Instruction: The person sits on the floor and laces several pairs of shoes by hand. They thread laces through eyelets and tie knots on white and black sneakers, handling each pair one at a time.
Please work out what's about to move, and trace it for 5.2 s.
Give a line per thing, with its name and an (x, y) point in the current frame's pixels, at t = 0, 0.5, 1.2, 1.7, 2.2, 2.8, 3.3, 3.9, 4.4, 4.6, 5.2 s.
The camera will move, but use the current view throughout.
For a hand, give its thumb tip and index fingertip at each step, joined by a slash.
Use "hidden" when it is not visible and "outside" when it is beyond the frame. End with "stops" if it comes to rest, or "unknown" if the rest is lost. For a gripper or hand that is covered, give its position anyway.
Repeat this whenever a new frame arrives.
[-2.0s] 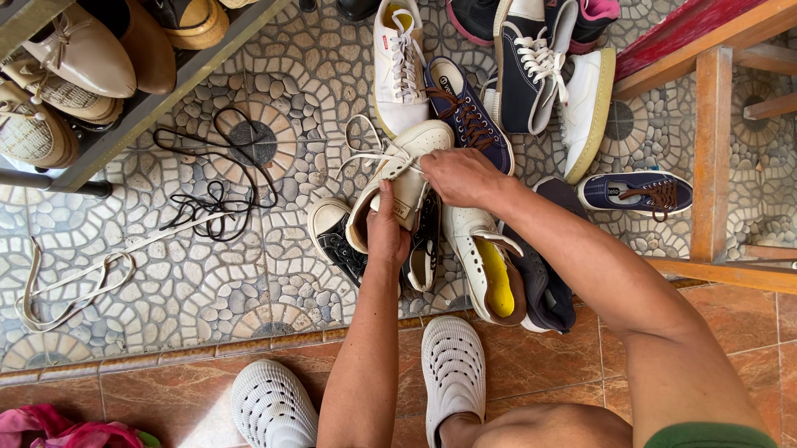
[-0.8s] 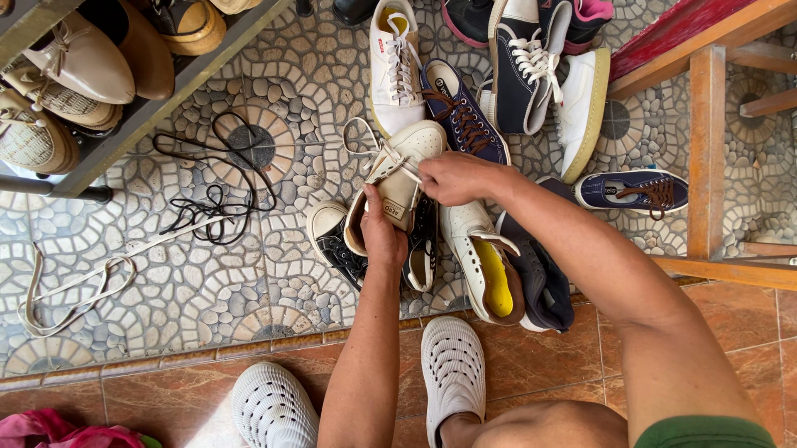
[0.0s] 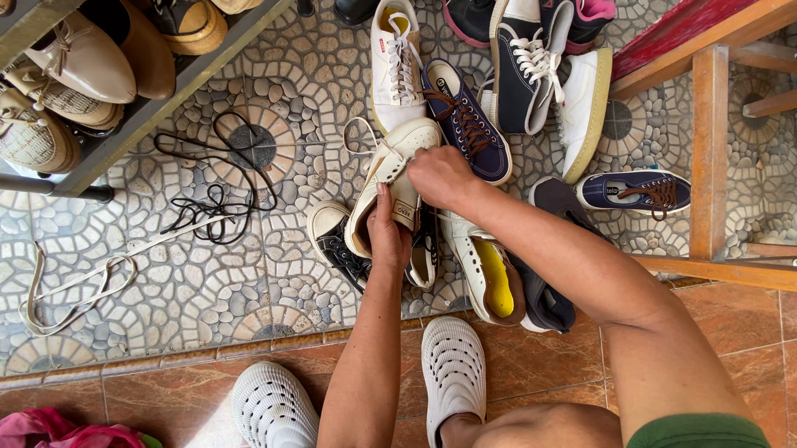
white shoelace: (380, 147) (391, 155) (457, 101) (471, 145) (422, 150) (444, 181) (415, 171) (435, 174) (428, 171) (423, 156) (410, 98)
left hand: (378, 186)/(399, 180) (367, 184)/(394, 180) (364, 185)/(387, 177) (369, 184)/(396, 178) (371, 186)/(396, 180) (364, 185)/(387, 175) (361, 184)/(389, 179) (362, 186)/(389, 182) (364, 187)/(393, 181) (364, 187)/(392, 181) (379, 191)/(400, 191)
right hand: (427, 177)/(428, 175) (404, 173)/(416, 184) (525, 29)/(511, 35) (500, 120)/(536, 71) (410, 169)/(421, 160) (457, 169)/(454, 154) (408, 181)/(423, 185) (447, 159)/(453, 145) (408, 158)/(420, 172) (401, 119)/(405, 131) (406, 58)/(404, 79)

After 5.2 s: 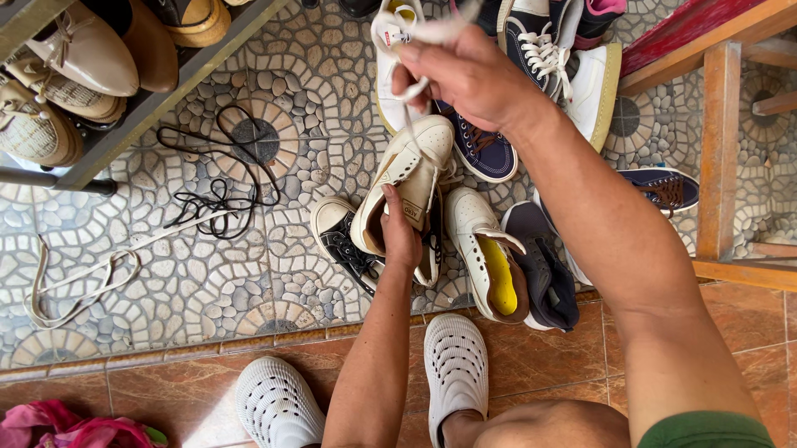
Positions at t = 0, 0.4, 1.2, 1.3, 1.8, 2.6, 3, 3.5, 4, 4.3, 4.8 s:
cream sneaker with yellow insole: (403, 178) (389, 170) (379, 170) (378, 169) (382, 172) (373, 184) (379, 163) (371, 170) (365, 176) (438, 176) (534, 167)
white shoelace: (415, 93) (521, 93) (501, 165) (482, 162) (466, 87) (167, 244) stops
left hand: (383, 187)/(403, 187) (348, 181)/(373, 167) (340, 185)/(365, 170) (340, 185)/(365, 170) (356, 187)/(373, 177) (359, 188)/(381, 181) (353, 192)/(369, 177) (422, 200)/(383, 194) (393, 207)/(386, 215) (473, 222)/(463, 208) (626, 285)/(615, 244)
right hand: (414, 52)/(411, 73) outside (454, 183)/(439, 155) (454, 175)/(445, 161) (460, 61)/(448, 57) (197, 141)/(189, 103) (417, 173)/(423, 147) (471, 225)/(479, 226) (476, 256)/(477, 218) (511, 173)/(504, 160) (544, 158)/(541, 105)

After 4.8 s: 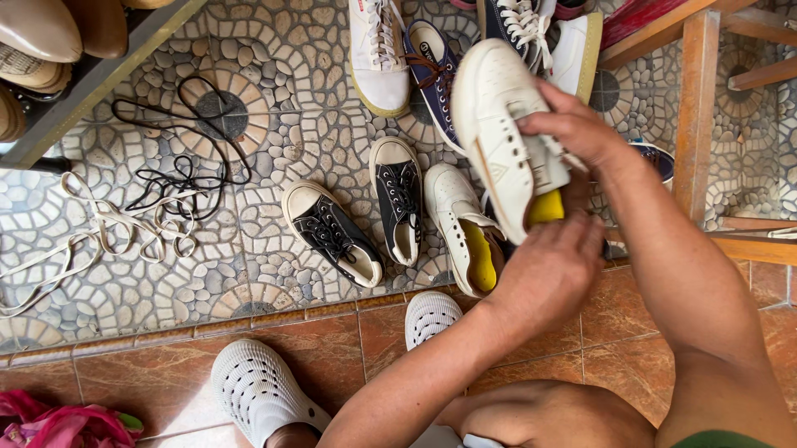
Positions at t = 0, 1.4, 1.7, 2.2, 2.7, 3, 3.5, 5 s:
cream sneaker with yellow insole: (513, 139) (511, 198) stops
black sneaker with white toe cap: (397, 199) (331, 174) (335, 175) (354, 175) (361, 174) (360, 183) (365, 186) (370, 188)
black shoelace: (398, 190) (398, 190) (345, 178) (362, 180) (364, 180) (366, 181) (367, 190) (364, 173)
black sneaker with white toe cap: (331, 233) (331, 233) (331, 233) (331, 233) (311, 238) (298, 235) stops
left hand: (601, 258)/(592, 217) (353, 211)/(347, 213) (365, 209)/(370, 205) (367, 203)/(372, 202) (371, 198)/(374, 205) (361, 202)/(363, 202) (331, 208)/(375, 196) (319, 224)/(381, 198)
right hand: (523, 130)/(521, 75) (361, 193)/(357, 159) (366, 192)/(367, 185) (378, 197)/(378, 190) (387, 199)/(385, 195) (382, 205)/(381, 201) (365, 179)/(382, 181) (370, 185)/(390, 179)

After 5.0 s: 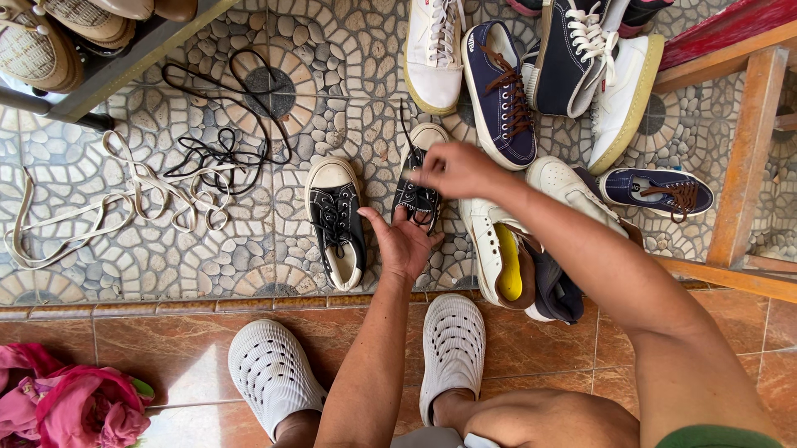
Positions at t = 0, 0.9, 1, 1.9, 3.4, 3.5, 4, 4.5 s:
black sneaker with white toe cap: (420, 184) (413, 174) (412, 171) (412, 169) (416, 170) (413, 169) (412, 176) (414, 169)
black shoelace: (413, 168) (436, 166) (417, 169) (418, 172) (419, 172) (416, 173) (409, 176) (416, 171)
left hand: (358, 213)/(419, 195) (345, 212)/(405, 189) stops
right hand: (415, 181)/(434, 177) (492, 116)/(508, 94) (439, 168)/(436, 150) (417, 175)/(420, 176) (410, 197)/(415, 192) (407, 193)/(417, 192) (396, 170)/(417, 174) (417, 196)/(424, 206)

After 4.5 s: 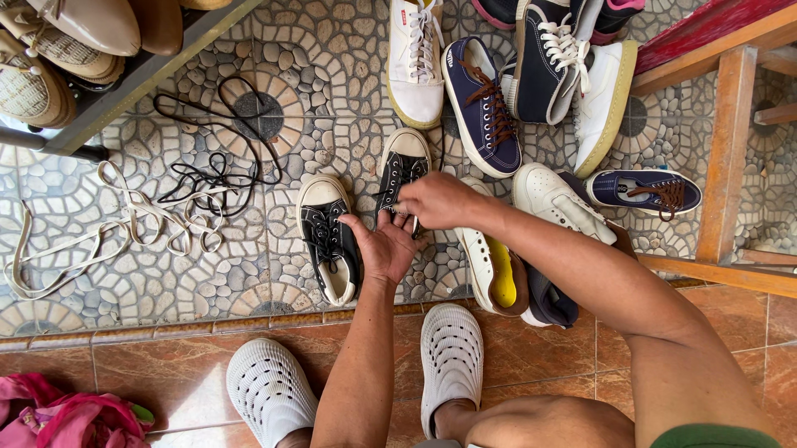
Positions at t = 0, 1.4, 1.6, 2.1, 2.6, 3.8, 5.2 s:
black shoelace: (403, 184) (374, 183) (375, 183) (368, 177) (378, 179) (413, 173) (402, 172)
left hand: (339, 223)/(397, 198) (342, 218)/(402, 194) (342, 218)/(402, 193) (342, 217)/(402, 193) (339, 219)/(399, 192) (340, 216)/(399, 191) (369, 194)/(387, 181)
right hand: (405, 208)/(413, 218) (384, 167)/(398, 184) (379, 153)/(381, 163) (381, 170)/(382, 168) (417, 194)/(406, 184) (464, 154)/(445, 163) (400, 179)/(402, 180)

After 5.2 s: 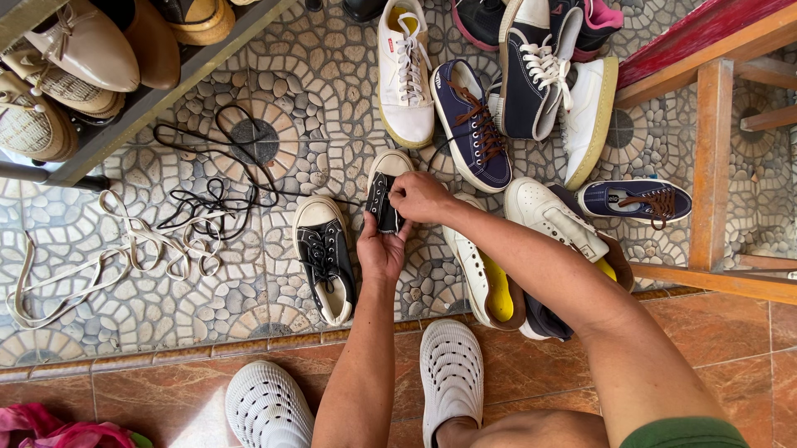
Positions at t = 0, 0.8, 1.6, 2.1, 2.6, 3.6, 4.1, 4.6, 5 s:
black sneaker with white toe cap: (387, 198) (393, 203) (397, 212) (396, 206) (394, 205) (390, 204) (391, 203) stops
black shoelace: (396, 190) (386, 191) (350, 178) (354, 197) (367, 200) (415, 189) (362, 198) (367, 199) (372, 187)
left hand: (364, 213)/(382, 199) (366, 216)/(393, 200) (370, 220)/(396, 206) (356, 222)/(392, 209) (337, 228)/(394, 207) (339, 225)/(383, 202) (363, 219)/(391, 204) stops
right hand: (393, 198)/(396, 199) (389, 166)/(387, 175) (354, 174)/(345, 158) (410, 213)/(405, 211) (409, 215)/(409, 214) (501, 126)/(492, 131) (394, 200)/(404, 198) (378, 191)/(400, 205) (371, 154)/(368, 167)

